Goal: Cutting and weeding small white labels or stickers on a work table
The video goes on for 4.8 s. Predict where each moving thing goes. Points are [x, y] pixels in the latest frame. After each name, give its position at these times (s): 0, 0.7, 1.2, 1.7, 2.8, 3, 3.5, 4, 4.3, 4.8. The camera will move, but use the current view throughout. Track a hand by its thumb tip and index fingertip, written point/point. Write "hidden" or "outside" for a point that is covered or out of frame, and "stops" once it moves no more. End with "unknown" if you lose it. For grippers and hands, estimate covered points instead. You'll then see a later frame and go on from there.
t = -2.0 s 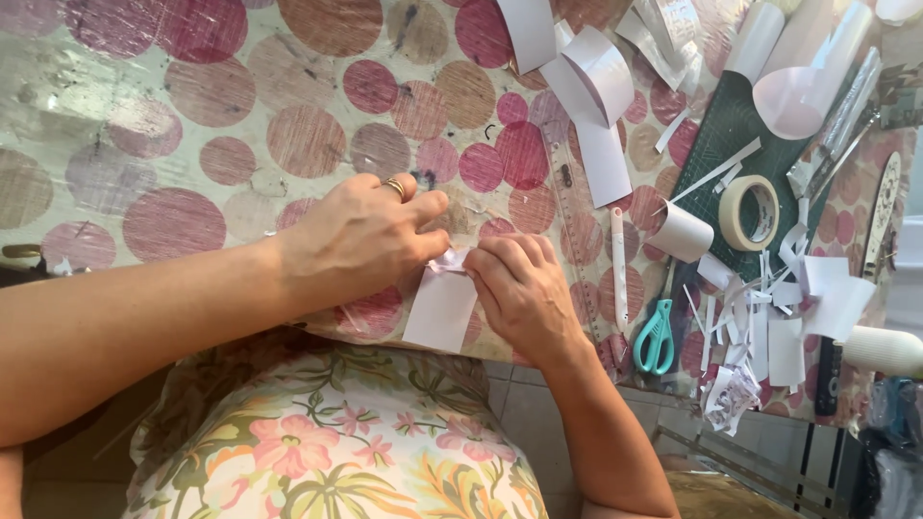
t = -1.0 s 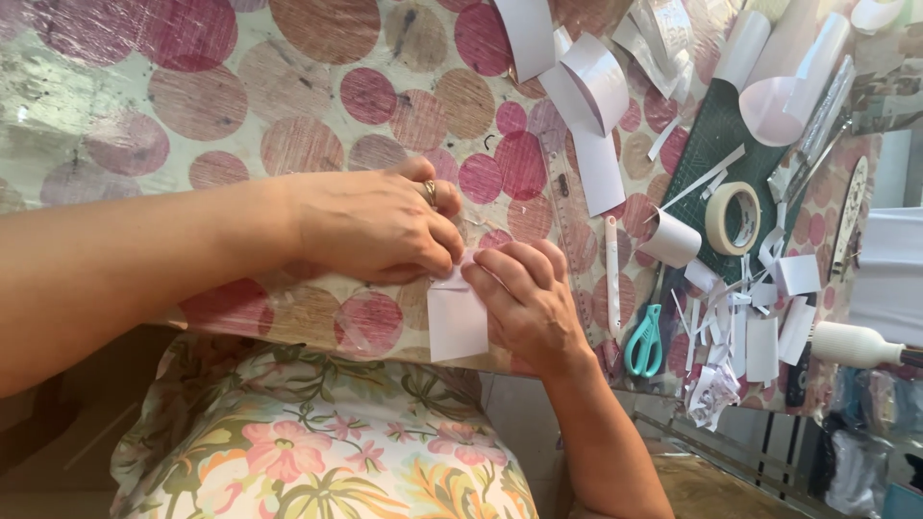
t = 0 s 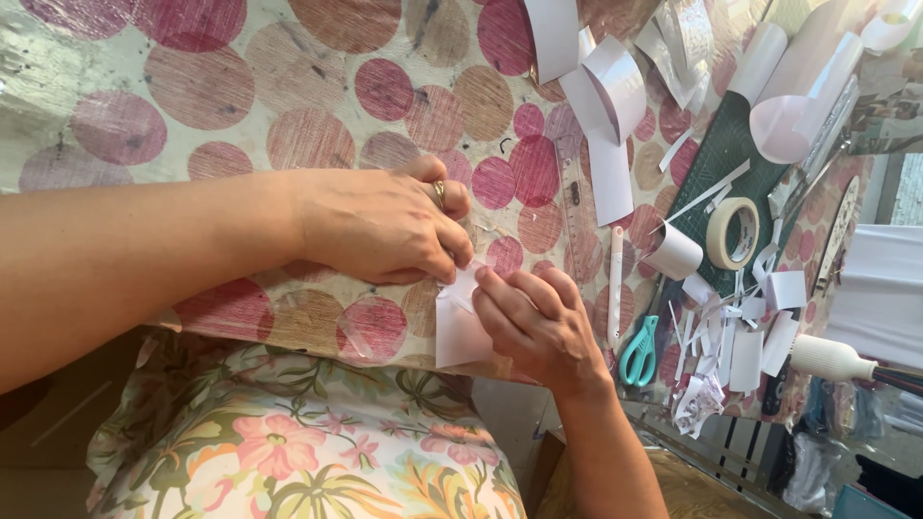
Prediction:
small white sticker sheet: [461, 320] [464, 311] [467, 315] [467, 315] [472, 310] [470, 308] [471, 306] [475, 307] stops
right hand: [492, 318]/[476, 298] [490, 312]/[484, 303] [491, 321]/[483, 309] [485, 306]/[473, 297] [488, 322]/[469, 310] [488, 326]/[469, 313] [492, 325]/[476, 316] [498, 326]/[486, 319] [501, 328]/[492, 322] [507, 339]/[500, 331]

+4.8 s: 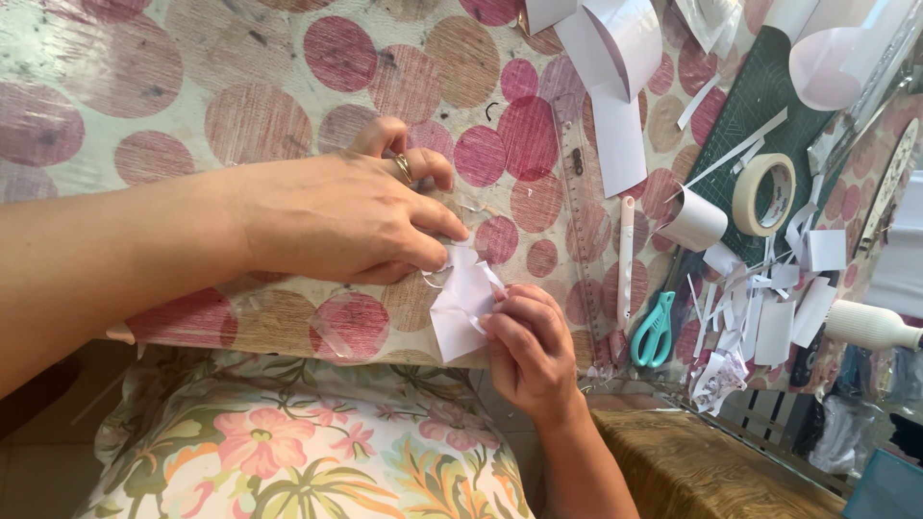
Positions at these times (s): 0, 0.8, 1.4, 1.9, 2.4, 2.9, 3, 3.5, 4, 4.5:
small white sticker sheet: [463, 301] [468, 300] [466, 304] [469, 311] [470, 331] [474, 324] [472, 322] [467, 318] [463, 312] [464, 299]
white hooked weeding tool: [626, 261] [626, 261] [626, 261] [626, 261] [626, 261] [626, 261] [626, 261] [653, 259] [613, 318] [586, 321]
left hand: [416, 256]/[405, 264] [415, 261]/[416, 266] [412, 270]/[418, 269] [393, 276]/[413, 281] [469, 334]/[486, 316] [479, 342]/[479, 292] [479, 342]/[482, 289] [434, 322]/[467, 294] [433, 327]/[462, 281] [429, 320]/[452, 284]
right hand: [497, 330]/[489, 321] [509, 338]/[488, 331] [492, 353]/[489, 338] [486, 352]/[501, 337] [472, 356]/[492, 352] [483, 373]/[507, 371] [541, 337]/[555, 340] [646, 281]/[659, 270] [548, 300]/[559, 284] [520, 295]/[535, 283]

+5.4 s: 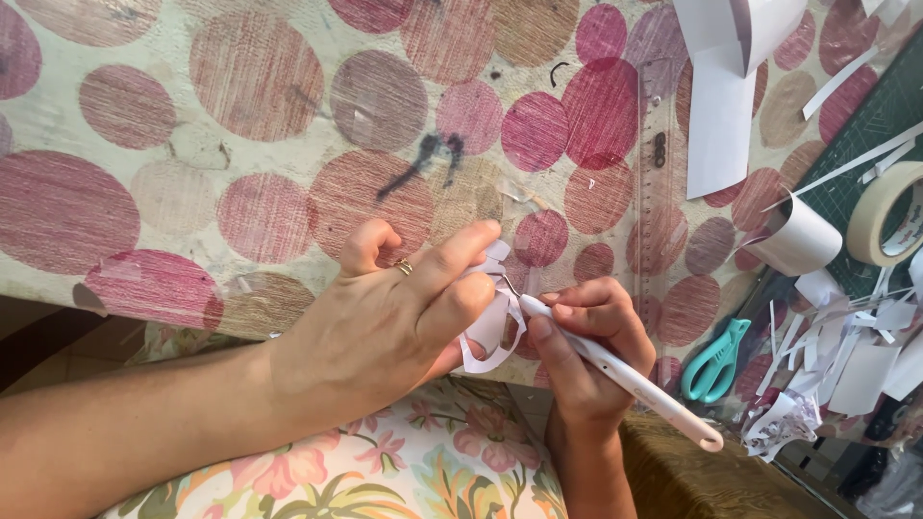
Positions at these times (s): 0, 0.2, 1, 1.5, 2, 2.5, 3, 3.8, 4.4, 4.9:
white hooked weeding tool: [617, 369] [622, 364] [625, 362] [620, 367] [622, 363] [624, 366] [628, 366] [648, 365] [691, 420] [687, 478]
left hand: [453, 327]/[480, 287] [449, 332]/[479, 285] [451, 331]/[476, 287] [448, 335]/[475, 285] [452, 340]/[485, 278] [451, 341]/[482, 278] [454, 339]/[483, 277] [454, 348]/[481, 281] [448, 341]/[486, 289] [444, 350]/[479, 282]
right hand: [540, 319]/[560, 322] [539, 318]/[562, 323] [543, 316]/[563, 318] [540, 317]/[561, 320] [544, 317]/[564, 321] [541, 317]/[562, 322] [547, 328]/[566, 334] [566, 351]/[580, 343] [633, 410]/[645, 402] [658, 432]/[664, 447]

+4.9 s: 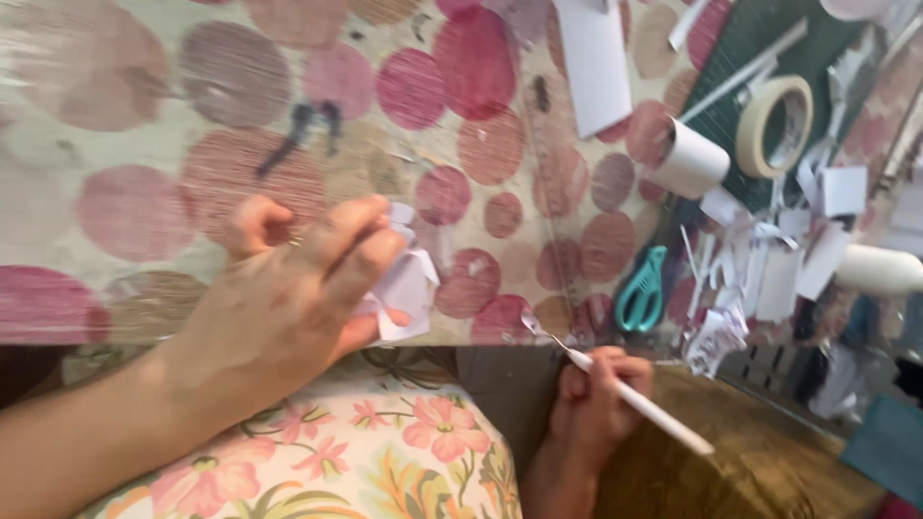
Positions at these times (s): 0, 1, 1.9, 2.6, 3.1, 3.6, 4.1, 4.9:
small white sticker sheet: [404, 281] [415, 275] stops
white hooked weeding tool: [636, 399] [566, 300] [552, 290] stops
left hand: [380, 321]/[395, 243] [400, 310]/[395, 230] [386, 294]/[401, 227] stops
right hand: [605, 363]/[612, 376] [487, 259]/[507, 263] [475, 248]/[493, 255] stops

